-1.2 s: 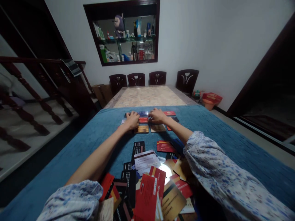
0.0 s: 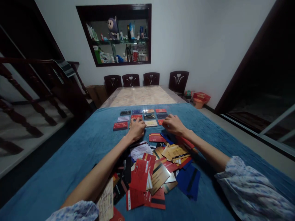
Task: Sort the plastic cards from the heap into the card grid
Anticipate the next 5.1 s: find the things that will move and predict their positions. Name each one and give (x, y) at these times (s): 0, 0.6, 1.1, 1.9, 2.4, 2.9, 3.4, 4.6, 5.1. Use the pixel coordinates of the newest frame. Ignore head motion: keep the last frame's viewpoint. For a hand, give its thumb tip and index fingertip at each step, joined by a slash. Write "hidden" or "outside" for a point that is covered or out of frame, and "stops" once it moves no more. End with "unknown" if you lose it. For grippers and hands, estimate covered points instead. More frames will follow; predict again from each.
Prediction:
blue plastic card: (167, 136) (167, 136) (165, 136) (164, 137) (162, 136) (163, 132) (162, 129) (160, 130) (159, 131)
left hand: (142, 129)/(146, 130) (156, 139)/(164, 135) (158, 141)/(163, 139) (159, 142)/(161, 141) (157, 135)/(159, 138) (154, 133)/(157, 135) (154, 133)/(157, 135) (155, 132)/(159, 130) (151, 132)/(156, 128)
right hand: (164, 125)/(164, 127) (169, 135)/(170, 134) (166, 142)/(168, 138) (168, 142)/(167, 138) (168, 135)/(167, 136) (169, 134)/(166, 133) (168, 130)/(168, 131) (162, 130)/(160, 130) (167, 133)/(163, 127)

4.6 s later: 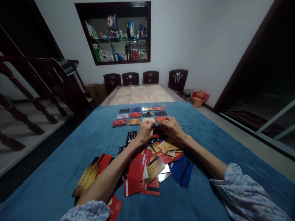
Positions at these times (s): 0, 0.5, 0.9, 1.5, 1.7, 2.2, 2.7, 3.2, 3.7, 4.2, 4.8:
blue plastic card: (158, 127) (157, 127) (156, 127) (156, 127) (157, 127) (158, 127) (155, 127) (147, 121) (140, 115) (137, 110) (136, 108)
left hand: (152, 129)/(156, 127) (148, 129)/(153, 125) (149, 131)/(152, 125) (151, 132)/(152, 125) (151, 133)/(152, 126) (152, 133)/(154, 126) (149, 132)/(150, 128) (141, 127)/(143, 122) (135, 120)/(137, 117) (132, 114)/(134, 112) (132, 112)/(134, 111)
right hand: (159, 127)/(157, 127) (164, 129)/(160, 124) (165, 131)/(159, 123) (164, 131)/(158, 123) (164, 132)/(159, 123) (165, 132)/(161, 125) (161, 132)/(157, 124) (153, 126)/(150, 121) (145, 120)/(144, 115) (142, 114)/(142, 111) (141, 112)/(140, 109)

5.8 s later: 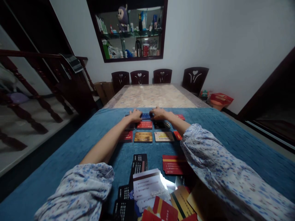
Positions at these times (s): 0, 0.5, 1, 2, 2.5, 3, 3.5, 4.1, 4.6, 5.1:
left hand: (140, 120)/(142, 117) (140, 120)/(142, 117) (140, 119)/(142, 114) (144, 128)/(148, 128) (150, 140)/(155, 141) (152, 158)/(156, 160) (142, 180)/(146, 182) (140, 190)/(145, 181) (138, 190)/(147, 180) (143, 188)/(147, 181)
right hand: (152, 119)/(150, 116) (152, 119)/(148, 116) (152, 119)/(148, 114) (163, 125)/(163, 128) (172, 140)/(172, 142) (166, 159)/(167, 159) (156, 177)/(153, 175) (156, 187)/(151, 176) (156, 186)/(150, 174) (152, 188)/(150, 176)

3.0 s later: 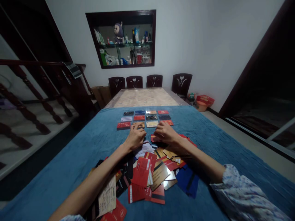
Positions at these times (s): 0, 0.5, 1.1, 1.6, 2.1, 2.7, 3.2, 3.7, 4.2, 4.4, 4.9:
pale lavender card with magnetic stripe: (145, 147) (145, 147) (142, 147) (142, 147) (142, 146) (142, 144) (138, 140) (137, 140) stops
left hand: (144, 135)/(147, 137) (138, 147)/(140, 149) (137, 152)/(140, 148) (136, 152)/(141, 147) (139, 150)/(141, 148) (136, 146)/(140, 146) (131, 141)/(135, 141) (131, 142)/(134, 140) (128, 139)/(130, 137) (127, 139)/(129, 135) (127, 141)/(133, 136)
right hand: (154, 135)/(155, 136) (147, 145)/(145, 145) (147, 150)/(144, 146) (147, 149)/(143, 145) (144, 149)/(143, 145) (144, 147)/(141, 143) (142, 141)/(139, 141) (141, 141)/(139, 141) (141, 135)/(139, 136) (141, 136)/(140, 136) (143, 138)/(139, 133)

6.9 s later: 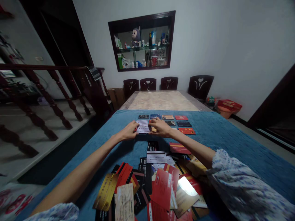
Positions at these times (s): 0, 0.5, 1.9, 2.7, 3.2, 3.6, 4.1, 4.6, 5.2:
pale lavender card with magnetic stripe: (143, 128) (141, 122) stops
left hand: (137, 133)/(141, 128) (135, 126)/(138, 123) (136, 126)/(137, 125) (136, 125)/(139, 124) (137, 123)/(139, 121) (139, 123)/(141, 122) (146, 130)/(148, 130) (162, 142)/(163, 140) (176, 153)/(174, 154)
right hand: (149, 134)/(149, 128) (147, 126)/(148, 123) (146, 126)/(146, 124) (146, 126)/(145, 123) (150, 122)/(147, 121) (153, 122)/(154, 124) (163, 129)/(163, 132) (178, 142)/(177, 143) (185, 153)/(183, 149)

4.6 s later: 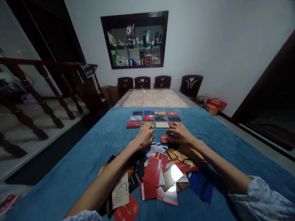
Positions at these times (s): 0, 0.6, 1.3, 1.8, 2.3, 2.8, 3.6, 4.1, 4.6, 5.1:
red card with gold stripe: (167, 139) (169, 139) (169, 140) (169, 138) (170, 138) (169, 133) (169, 131) (168, 134) stops
left hand: (154, 135)/(155, 133) (166, 144)/(165, 145) (167, 143)/(164, 145) (161, 139)/(165, 141) (160, 136)/(164, 139) (161, 136)/(165, 135) (163, 135)/(167, 130) (165, 135)/(167, 136) (158, 135)/(161, 134) (156, 135)/(161, 131)
right hand: (168, 135)/(167, 135) (174, 143)/(173, 141) (174, 143)/(173, 142) (174, 137)/(173, 139) (175, 138)/(175, 141) (177, 131)/(174, 132) (174, 131)/(169, 128) (170, 134)/(167, 133) (174, 134)/(170, 132) (173, 136)/(168, 130)

